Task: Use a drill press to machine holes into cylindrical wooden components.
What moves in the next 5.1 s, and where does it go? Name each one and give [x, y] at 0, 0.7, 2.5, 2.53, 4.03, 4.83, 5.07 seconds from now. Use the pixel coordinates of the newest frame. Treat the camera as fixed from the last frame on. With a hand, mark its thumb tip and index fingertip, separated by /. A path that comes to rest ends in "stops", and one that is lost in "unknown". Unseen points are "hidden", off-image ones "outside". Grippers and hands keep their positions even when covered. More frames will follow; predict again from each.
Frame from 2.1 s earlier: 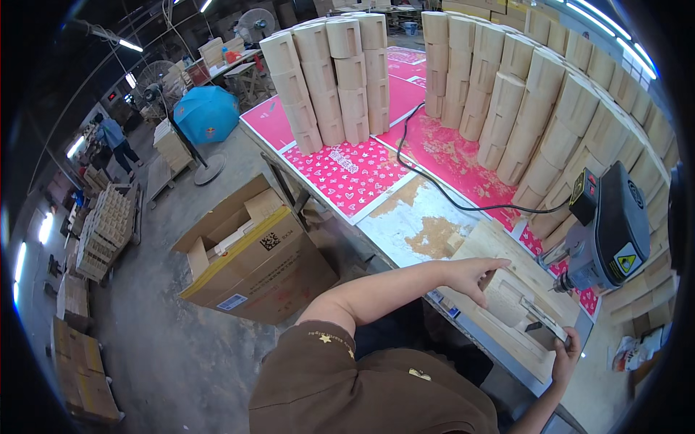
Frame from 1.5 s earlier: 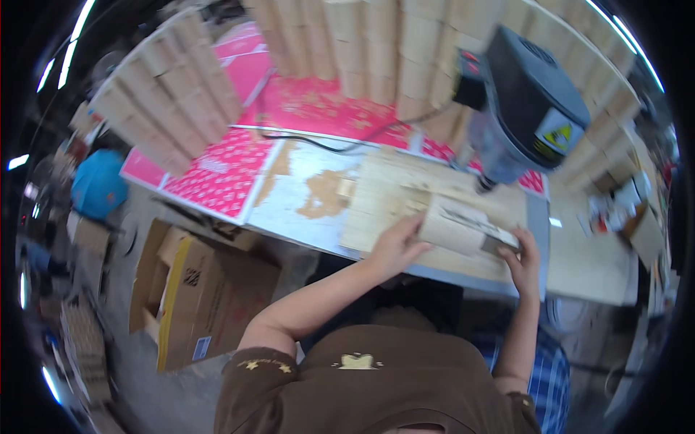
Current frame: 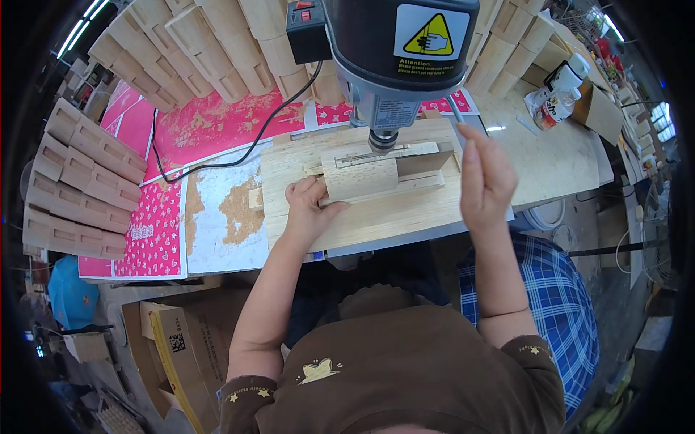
slotted wooden cylinder: [361, 174] [388, 169] [311, 194] [313, 199] [365, 170] [362, 168] [369, 170]
wooden drilling jig with guide arm: [402, 169] [428, 166] [394, 193] [392, 197] [406, 168] stops
drill press feed lever: [457, 115] [474, 10] hidden hidden [488, 61] [452, 121] [481, 75]
left hand: [343, 208]/[338, 188] [371, 203]/[365, 180] [290, 191]/[285, 209] [291, 193]/[287, 213] [351, 205]/[343, 181] [349, 203]/[339, 182] [354, 204]/[341, 186]
right hand: [464, 144]/[459, 137] outside [426, 182]/[430, 165] [425, 185]/[429, 168] [487, 63]/[490, 42] [446, 151]/[443, 144] [487, 46]/[483, 55]

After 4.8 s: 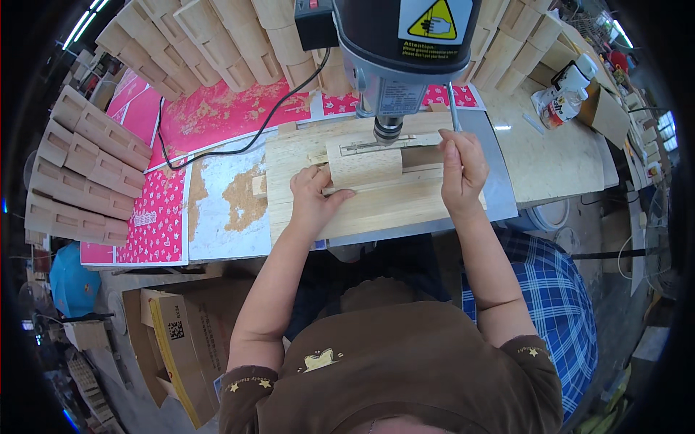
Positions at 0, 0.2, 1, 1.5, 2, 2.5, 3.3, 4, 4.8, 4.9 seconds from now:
slotted wooden cylinder: [364, 159] [371, 162] [392, 155] [392, 156] [337, 177] [322, 205] [381, 170] [366, 161] stops
wooden drilling jig with guide arm: [406, 158] [408, 159] [429, 154] [430, 155] [406, 167] [394, 193] [419, 168] [404, 160] stops
drill press feed lever: [454, 113] [483, 68] [454, 112] [478, 3] hidden hidden hidden hidden [471, 102] [462, 110]
left hand: [349, 194]/[340, 174] [355, 196]/[342, 178] [374, 193]/[363, 170] [377, 193]/[367, 170] [326, 202]/[318, 189] [300, 198]/[297, 219] [365, 211]/[347, 182] [351, 198]/[337, 167] [350, 200]/[338, 176] [349, 201]/[337, 174]
right hand: [447, 143]/[445, 135] [489, 39]/[485, 48] [448, 141]/[442, 136] outside [439, 164]/[443, 147] [429, 186]/[432, 168] [433, 169]/[430, 146] [416, 156]/[417, 116] [485, 121]/[479, 114] [464, 141]/[460, 129]

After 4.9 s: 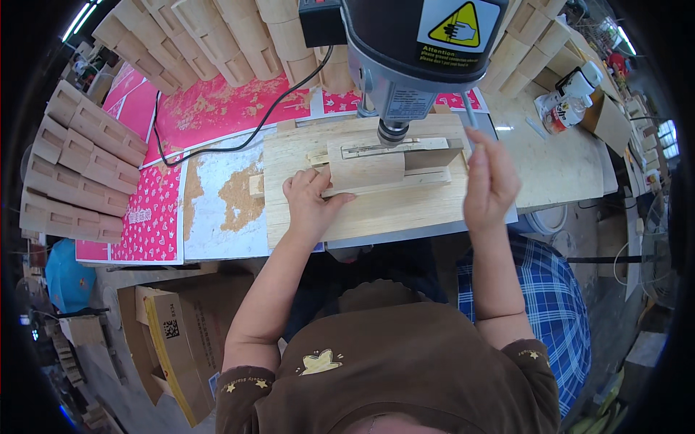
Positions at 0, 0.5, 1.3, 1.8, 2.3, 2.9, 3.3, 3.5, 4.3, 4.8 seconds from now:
slotted wooden cylinder: [366, 163] [382, 159] [394, 157] [396, 158] [335, 196] [154, 227] [126, 236] [124, 230] [125, 198] [122, 201]
wooden drilling jig with guide arm: [408, 161] [423, 158] [432, 156] [434, 157] [405, 194] [414, 213] [407, 199] [408, 199] [421, 201] [428, 204]
drill press feed lever: [471, 115] [503, 53] [462, 115] [499, 15] hidden hidden hidden hidden hidden hidden
left hand: [349, 201]/[337, 173] [358, 198]/[346, 168] [373, 194]/[362, 163] [381, 191]/[367, 163] [320, 220]/[310, 195] [156, 231]/[151, 220] [146, 229]/[119, 233] [147, 224]/[124, 241] [141, 204]/[129, 213] [113, 210]/[95, 237]
right hand: [472, 147]/[468, 134] [506, 20]/[498, 33] [457, 145]/[452, 137] [474, 3]/outside [443, 199]/[440, 178] [451, 219]/[449, 199] [450, 211]/[451, 189] [450, 215]/[451, 194] [460, 221]/[459, 197] [466, 218]/[460, 198]

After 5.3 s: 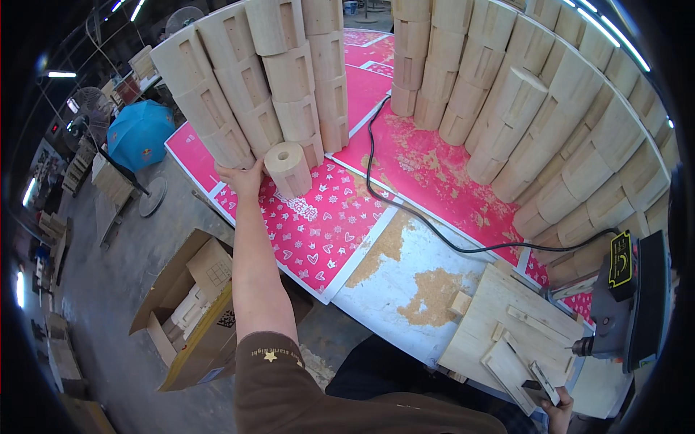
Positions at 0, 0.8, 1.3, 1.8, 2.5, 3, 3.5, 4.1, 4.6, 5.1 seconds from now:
slotted wooden cylinder: [521, 97] [521, 97] [521, 97] [506, 89] [516, 376] [537, 377] [535, 338] [534, 337] [534, 336] [544, 342]
wooden drilling jig with guide arm: [526, 380] [524, 385] [518, 385] [514, 386] [525, 373] [543, 381] [549, 349] [547, 347] [546, 347] [556, 352]
drill press feed lever: hidden hidden hidden hidden hidden hidden hidden [653, 302] [597, 349] [647, 302]
left hand: [263, 157]/[213, 162] [230, 164]/[210, 171] [505, 130]/[480, 89] [512, 118]/[475, 76] [481, 383]/[513, 341] [511, 385]/[524, 344] [494, 359]/[509, 324] [497, 349]/[506, 331] [497, 351]/[508, 332] [508, 355]/[521, 334]
right hand: [544, 403]/[548, 389] [539, 413]/[549, 399] [533, 410]/[542, 399] [529, 410]/[539, 398] [548, 385]/[555, 373] [549, 383]/[558, 371] [556, 352]/[568, 339] unknown

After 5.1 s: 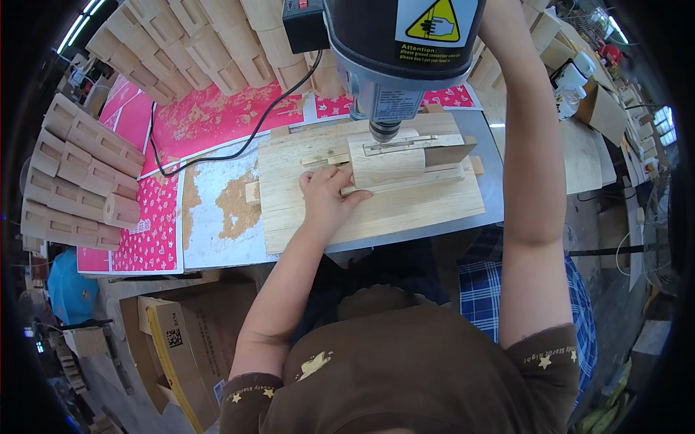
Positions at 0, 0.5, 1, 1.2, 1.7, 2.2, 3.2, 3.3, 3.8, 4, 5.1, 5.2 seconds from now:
slotted wooden cylinder: [387, 158] [389, 160] [389, 160] [387, 160] [295, 196] [369, 204] [362, 167] [361, 168] [363, 164] [358, 167] [384, 163] [385, 161]
wooden drilling jig with guide arm: [427, 157] [429, 159] [430, 158] [428, 157] [402, 177] [412, 199] [406, 161] [404, 162] [405, 160] [400, 161] [424, 158] [425, 157]
drill press feed lever: [480, 22] [457, 116] [486, 18] [482, 11] [482, 4] [482, 4] [481, 8] [480, 45] [454, 105] [466, 106] [471, 96] [482, 54]
left hand: [366, 198]/[357, 171] [368, 196]/[358, 176] [368, 199]/[358, 170] [374, 195]/[362, 171] [288, 215]/[280, 206] [345, 210]/[339, 210] [345, 200]/[338, 174] [344, 202]/[337, 174] [345, 200]/[338, 177] [342, 202]/[333, 181] [369, 197]/[358, 174] [370, 194]/[360, 173]
right hand: outside [454, 151]/[448, 148] outside [469, 29]/[460, 23] [435, 174]/[443, 158] [425, 198]/[430, 179] outside [478, 6]/[481, 7] [449, 143]/[450, 117] [476, 128]/[473, 118] [491, 98]/[480, 103] [505, 18]/[487, 30]

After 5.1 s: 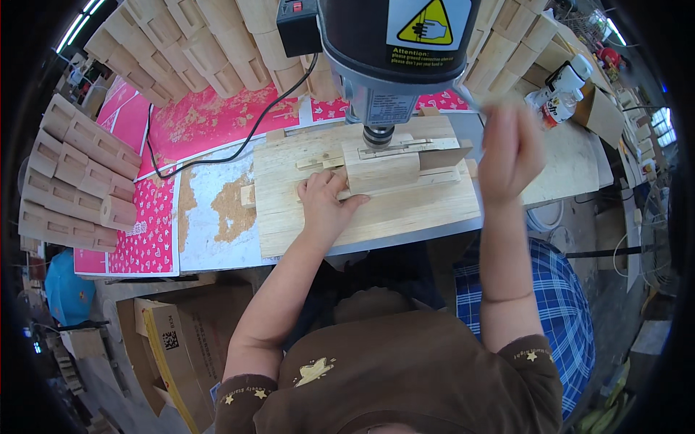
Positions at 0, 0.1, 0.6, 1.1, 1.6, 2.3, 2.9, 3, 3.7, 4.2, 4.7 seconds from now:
slotted wooden cylinder: [381, 165] [382, 163] [376, 167] [294, 232] [376, 196] [360, 164] [357, 166] [356, 167] [385, 163] stops
wooden drilling jig with guide arm: [421, 161] [423, 160] [418, 166] [383, 211] [417, 196] [400, 164] [400, 165] [399, 163] [426, 160] stops
drill press feed lever: [469, 99] [481, 56] hidden hidden hidden hidden [467, 104] [457, 110] [479, 25] [453, 117] [475, 31]
left hand: [365, 199]/[355, 176] [367, 196]/[356, 175] [361, 196]/[351, 177] [264, 221]/[267, 235] [352, 210]/[342, 203] [345, 206]/[331, 171] [341, 206]/[329, 179] [341, 205]/[329, 177] [367, 197]/[356, 175] stops
right hand: [488, 101]/[478, 106] [504, 20]/[485, 32] [427, 164]/[432, 145] [427, 200]/[433, 181] [428, 196]/[432, 174] [441, 118]/[459, 79] [482, 120]/[477, 115] [461, 140]/[457, 131] outside [452, 151]/[446, 144] outside

